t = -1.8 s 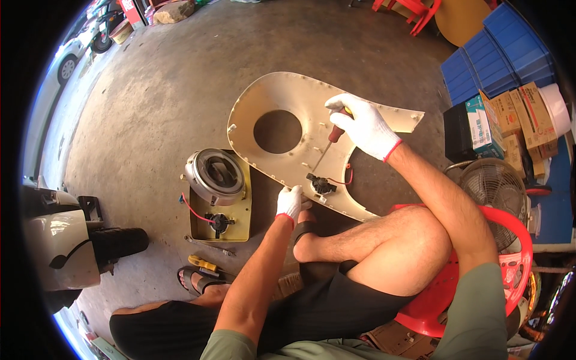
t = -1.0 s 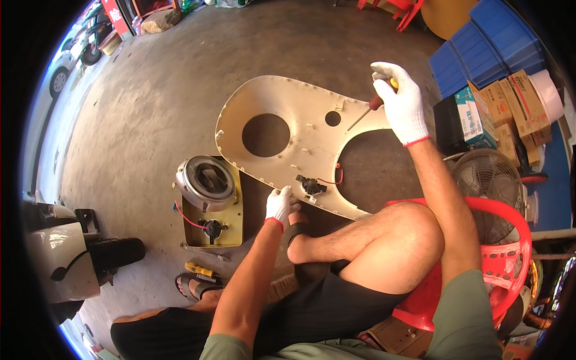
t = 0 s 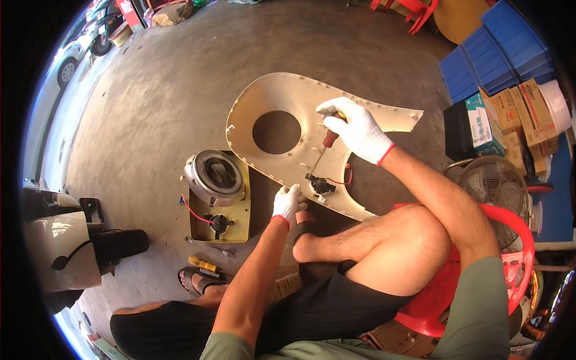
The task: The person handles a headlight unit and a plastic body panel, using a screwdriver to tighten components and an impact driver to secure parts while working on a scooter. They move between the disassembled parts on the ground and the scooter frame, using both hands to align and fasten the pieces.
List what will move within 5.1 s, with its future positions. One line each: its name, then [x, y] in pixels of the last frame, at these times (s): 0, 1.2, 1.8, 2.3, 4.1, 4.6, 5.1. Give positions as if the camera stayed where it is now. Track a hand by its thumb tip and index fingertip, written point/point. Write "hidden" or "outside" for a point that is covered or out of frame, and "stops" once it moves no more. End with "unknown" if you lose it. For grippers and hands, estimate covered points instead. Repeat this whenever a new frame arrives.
long screwdriver with red handle: [326, 148] [310, 162] [301, 165] [305, 159] [140, 140] [108, 205] [119, 215]
cream plastic scooter front panel: [309, 144] [305, 142] [308, 143] [306, 143] [302, 153] stops
left hand: [299, 185]/[297, 187] [296, 182]/[299, 187] [294, 185]/[296, 188] [294, 184]/[293, 187] [176, 131]/[193, 130] [124, 243]/[121, 244] [123, 236]/[123, 229]
right hand: [329, 122]/[322, 114] [309, 146]/[321, 131] [304, 154]/[308, 140] [306, 145]/[317, 134] [259, 158]/[237, 121] [274, 165]/[259, 149] [277, 158]/[266, 146]

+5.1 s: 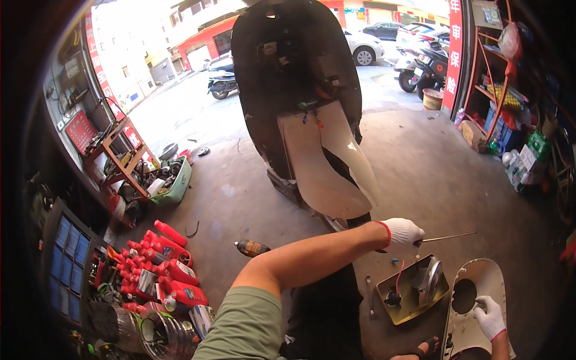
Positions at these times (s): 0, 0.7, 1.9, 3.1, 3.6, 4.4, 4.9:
left hand: [414, 249]/[412, 244] [424, 254]/[409, 250] [419, 249]/[410, 250] [414, 250]/[409, 252] stops
right hand: [477, 311]/[479, 301] [479, 314]/[480, 306] [480, 315]/[480, 307] [479, 317]/[480, 309] stops

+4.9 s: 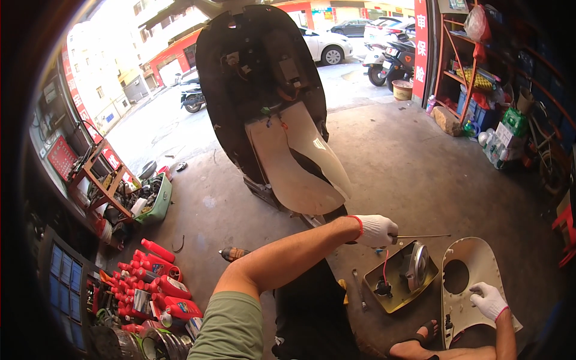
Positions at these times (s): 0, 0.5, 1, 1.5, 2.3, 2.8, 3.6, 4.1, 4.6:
long screwdriver with red handle: [402, 237] [403, 236] [406, 238] [404, 263] [405, 277] [411, 286] [411, 201] [377, 217] [428, 321]
cream plastic scooter front panel: [468, 299] [468, 299] [468, 299] [468, 299] [470, 298] [503, 286] hidden hidden hidden
left hand: [390, 241]/[389, 243] [392, 241]/[387, 243] [396, 244]/[392, 243] [391, 259]/[388, 259] [394, 267]/[395, 270] [405, 289]/[400, 293] [399, 217]/[397, 222] [366, 247]/[361, 251] outside
right hand: [474, 297]/[474, 290] [475, 297]/[474, 290] [471, 302]/[474, 296] [466, 298]/[469, 296] [436, 318]/[441, 311] [526, 277]/[523, 283] unknown

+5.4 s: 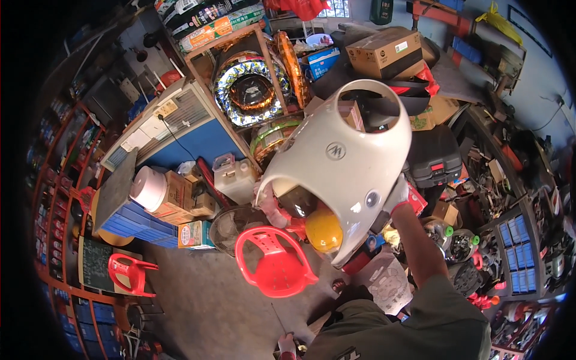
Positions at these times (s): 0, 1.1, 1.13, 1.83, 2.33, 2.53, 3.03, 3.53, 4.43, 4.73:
long screwdriver with red handle: [282, 326] [289, 343] [289, 344] [290, 332] [290, 333] [288, 330] [288, 330] [291, 334] outside outside
cream plastic scooter front panel: [344, 164] [369, 154] [369, 156] [379, 159] [366, 160] [358, 158] [351, 156] [352, 156] hidden hidden
left hand: [291, 335]/[293, 334] [299, 351]/[301, 350] [299, 352]/[302, 350] [297, 339]/[301, 337] [298, 339]/[302, 338] [295, 336]/[299, 336] [297, 337]/[300, 336] [299, 340]/[302, 340] outside outside
right hand: [400, 172]/[383, 165] [403, 171]/[400, 172] [404, 172]/[402, 173] [400, 183]/[392, 184] [391, 188]/[386, 185] [380, 186]/[378, 187] [376, 176]/[371, 179] [386, 180]/[385, 183] [308, 255]/[312, 257] [278, 299]/[282, 300]

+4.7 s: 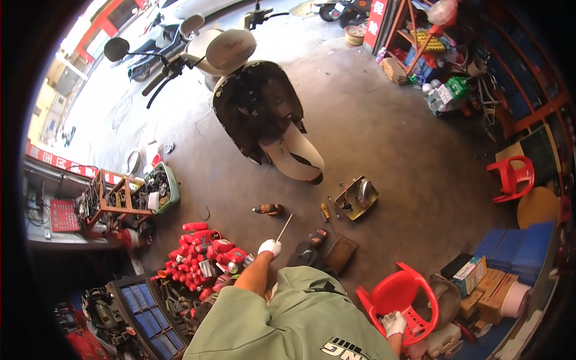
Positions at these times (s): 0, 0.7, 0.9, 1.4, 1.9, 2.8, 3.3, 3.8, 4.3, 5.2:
long screwdriver with red handle: [278, 238] [321, 204] [338, 207] [318, 185] [263, 144] [255, 134] [284, 124] [285, 111] [286, 112] [292, 118]
left hand: [280, 243]/[276, 246] [327, 214]/[328, 213] [347, 216]/[349, 215] [324, 190]/[328, 190] [248, 122]/[254, 122] [237, 113]/[241, 115] [272, 103]/[280, 107] [274, 94]/[280, 95] [275, 95]/[280, 97] [263, 92]/[258, 85]
right hand: [398, 311]/[395, 312] [382, 261]/[380, 259] [381, 250]/[379, 248] [342, 210]/[338, 213] [276, 163]/[275, 164] [267, 149]/[266, 150] [296, 143]/[296, 143] [298, 126]/[298, 127] [299, 128]/[299, 128] [311, 127]/[306, 132]

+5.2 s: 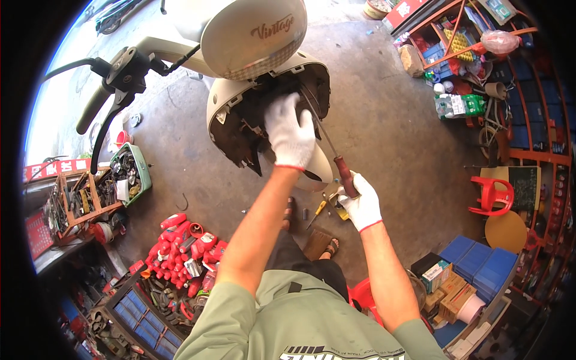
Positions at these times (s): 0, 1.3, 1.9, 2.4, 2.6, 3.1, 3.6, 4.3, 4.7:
long screwdriver with red handle: [332, 148] [328, 152] [336, 147] [336, 143] [336, 146] [356, 229] [364, 263] [362, 265] [322, 256]
left hand: [305, 112]/[297, 97] [291, 91]/[289, 79] [292, 89]/[291, 78] [288, 90]/[289, 80] [295, 105]/[295, 87] [270, 232]/[269, 231] [275, 246]/[274, 241] [265, 289]/[265, 285] [228, 283]/[230, 279]
right hand: [359, 175]/[347, 173] [354, 186]/[342, 181] [366, 180]/[351, 179] [366, 174]/[353, 171] [364, 182]/[354, 173] [375, 245]/[369, 245] [375, 267]/[371, 269] [370, 265]/[368, 270] [329, 255]/[331, 259]

